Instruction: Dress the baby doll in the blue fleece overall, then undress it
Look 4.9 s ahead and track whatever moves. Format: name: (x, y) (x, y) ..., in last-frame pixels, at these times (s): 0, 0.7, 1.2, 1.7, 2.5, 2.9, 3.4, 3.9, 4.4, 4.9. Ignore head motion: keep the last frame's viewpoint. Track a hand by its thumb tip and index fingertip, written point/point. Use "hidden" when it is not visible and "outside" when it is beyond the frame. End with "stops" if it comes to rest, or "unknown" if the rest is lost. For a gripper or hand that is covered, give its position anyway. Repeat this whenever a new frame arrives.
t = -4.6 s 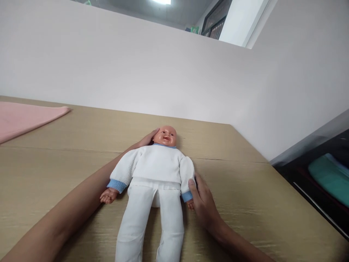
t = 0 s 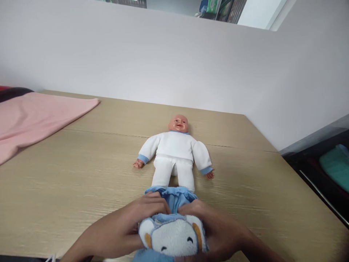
blue fleece overall: (171, 229) (175, 240) (179, 228) (177, 221) (173, 230) (170, 235) (167, 233) (169, 231) (175, 211) (173, 210)
left hand: (165, 233)/(166, 229) (166, 229)/(175, 226) (149, 246)/(166, 232) (160, 235)/(173, 205) (157, 224)/(157, 209) (155, 228)/(153, 209) (156, 228)/(155, 211) (152, 225)/(153, 203) (151, 209)/(149, 198) (147, 190)/(147, 190)
right hand: outside/(184, 243) outside/(166, 238) (194, 235)/(165, 206) (178, 261)/(163, 215) (168, 218)/(162, 200) (172, 226)/(168, 215) (174, 228)/(166, 200) (178, 227)/(166, 199) (171, 216)/(168, 197) (178, 204)/(176, 188)

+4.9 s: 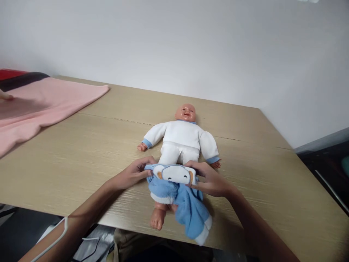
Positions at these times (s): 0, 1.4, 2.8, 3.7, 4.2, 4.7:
blue fleece overall: (178, 192) (188, 191) (187, 186) (188, 174) (193, 188) (190, 209)
left hand: (154, 172)/(154, 173) (190, 185)/(194, 183) (187, 177)/(199, 174) (187, 175)/(190, 173) (196, 191)/(198, 181) (182, 200)/(188, 187)
right hand: (183, 187)/(182, 174) (207, 170)/(198, 168) (213, 209)/(191, 188) (206, 186)/(192, 166) (208, 193)/(205, 180) (200, 227)/(203, 220)

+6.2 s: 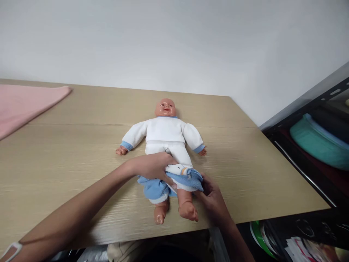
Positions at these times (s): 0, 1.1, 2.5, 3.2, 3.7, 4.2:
blue fleece overall: (173, 180) (168, 169) (168, 157) stops
left hand: (178, 189)/(173, 180) (149, 153)/(149, 153) (151, 136)/(151, 135) (149, 131)/(149, 135) (149, 140)/(149, 143) (145, 133)/(146, 134)
right hand: (190, 184)/(190, 176) (185, 144)/(184, 145) (188, 133)/(182, 136) (186, 134)/(188, 138) (188, 137)/(183, 138) (193, 134)/(186, 137)

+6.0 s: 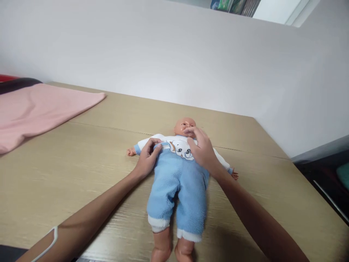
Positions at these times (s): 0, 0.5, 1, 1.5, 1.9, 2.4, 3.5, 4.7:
left hand: (161, 143)/(162, 144) (159, 144)/(161, 144) (159, 148)/(161, 148) (149, 143)/(150, 144) (154, 138)/(155, 141) (162, 136)/(159, 138) unknown

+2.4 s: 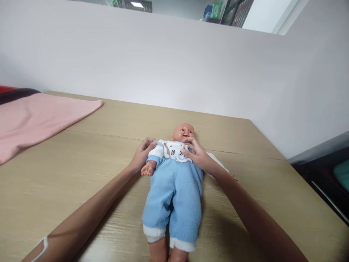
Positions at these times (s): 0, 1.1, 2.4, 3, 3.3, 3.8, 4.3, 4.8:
right hand: (180, 150)/(182, 144) (185, 151)/(189, 146) (191, 143)/(191, 144) (191, 145)/(192, 146) (190, 145)/(193, 147) (190, 149)/(192, 148) (202, 158)/(203, 157) (224, 176)/(224, 164)

